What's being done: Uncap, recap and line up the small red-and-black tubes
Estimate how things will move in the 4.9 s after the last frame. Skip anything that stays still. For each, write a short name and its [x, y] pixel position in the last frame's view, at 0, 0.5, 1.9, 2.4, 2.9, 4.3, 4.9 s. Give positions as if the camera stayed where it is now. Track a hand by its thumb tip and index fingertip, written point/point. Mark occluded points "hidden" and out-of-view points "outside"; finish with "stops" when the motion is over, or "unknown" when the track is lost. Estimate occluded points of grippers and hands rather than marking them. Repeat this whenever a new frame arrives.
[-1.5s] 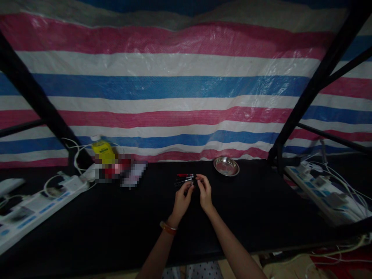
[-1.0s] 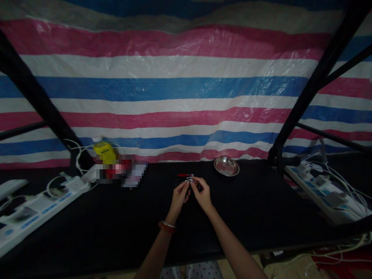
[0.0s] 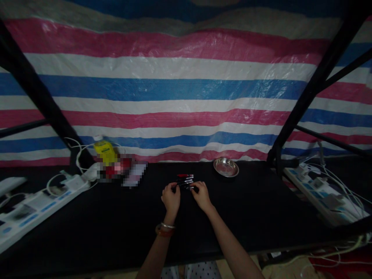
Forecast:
right hand: [193, 189]/[189, 186] [194, 189]/[191, 184] [194, 188]/[193, 178] [195, 186]/[194, 182] [195, 188]/[194, 184] stops

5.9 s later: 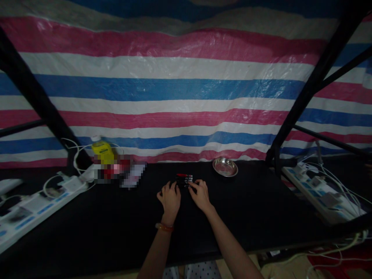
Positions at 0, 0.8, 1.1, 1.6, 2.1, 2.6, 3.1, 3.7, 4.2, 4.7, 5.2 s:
right hand: [190, 188]/[188, 182] [186, 189]/[188, 179] [187, 188]/[189, 179] [188, 188]/[189, 179] [191, 187]/[190, 179] [195, 186]/[194, 182] [195, 184]/[194, 180] [193, 184]/[193, 179] [194, 181]/[193, 177] stops

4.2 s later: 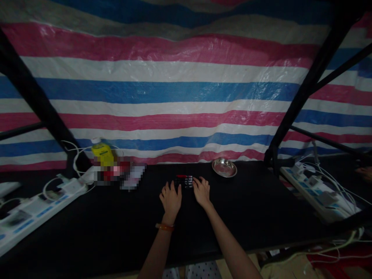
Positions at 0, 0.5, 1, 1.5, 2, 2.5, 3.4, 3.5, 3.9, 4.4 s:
left hand: [179, 186]/[173, 181] [179, 186]/[173, 182] [179, 186]/[173, 182] [177, 185]/[172, 181] [176, 185]/[172, 182] [175, 185]/[172, 182] [179, 184]/[175, 176] [181, 185]/[177, 176] [179, 184]/[177, 180] [182, 185]/[182, 185]
right hand: [194, 182]/[193, 178] [194, 179]/[193, 176] [194, 179]/[193, 175] [196, 176]/[192, 174] [191, 174]/[185, 174] [195, 173]/[190, 172] [185, 183]/[186, 185] [185, 184]/[185, 186] [187, 181]/[186, 186] [207, 176]/[203, 177]

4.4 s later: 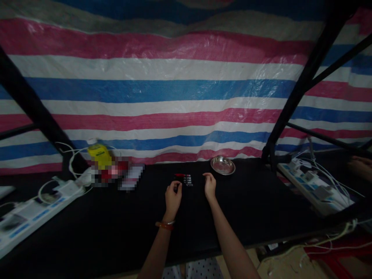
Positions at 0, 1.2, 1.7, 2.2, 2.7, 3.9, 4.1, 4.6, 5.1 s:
black pen-like tube with silver end: [184, 181] [184, 181] [184, 181] [184, 181] [183, 183] [193, 176] [195, 175] [185, 182] [184, 183]
right hand: [206, 174]/[202, 175] [192, 182]/[191, 180] [192, 184]/[190, 181] stops

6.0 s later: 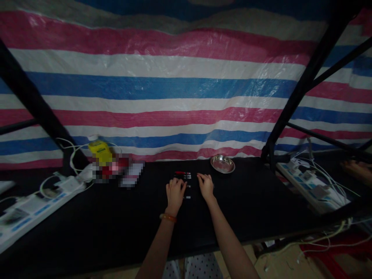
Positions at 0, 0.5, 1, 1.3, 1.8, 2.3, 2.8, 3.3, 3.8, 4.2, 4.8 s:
black pen-like tube with silver end: [184, 177] [184, 177] [184, 177] [184, 177] [184, 177] [184, 177] [186, 177] [185, 177] [193, 168] [205, 166] [187, 177]
left hand: [185, 182]/[184, 185] [184, 179]/[184, 182] [184, 178]/[183, 182] [183, 178]/[183, 182] [182, 178]/[182, 183] [185, 178]/[184, 182] [184, 176]/[184, 180] [171, 176]/[172, 175] [170, 176]/[172, 175] [170, 176]/[172, 175] [180, 175]/[180, 174]
right hand: [199, 176]/[196, 174] [198, 178]/[199, 174] [202, 179]/[201, 174] [199, 180]/[197, 179] [193, 186]/[204, 174] [197, 177]/[194, 174] [194, 179]/[193, 177] [191, 181]/[190, 177] [200, 170]/[200, 170] [206, 170]/[207, 170] [192, 177]/[191, 175]

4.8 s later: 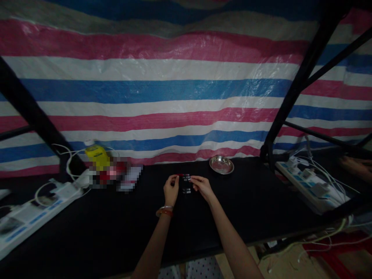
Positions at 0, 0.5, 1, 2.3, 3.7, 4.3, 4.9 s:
black pen-like tube with silver end: [185, 179] [184, 183] [183, 182] [183, 185] stops
left hand: [178, 177]/[179, 177] [177, 179]/[179, 180] [189, 186]/[185, 182] [189, 195]/[184, 184] [182, 193]/[181, 185] stops
right hand: [191, 179]/[190, 178] [191, 180]/[190, 179] [203, 174]/[201, 171] [187, 185]/[188, 182] [189, 187]/[188, 184] stops

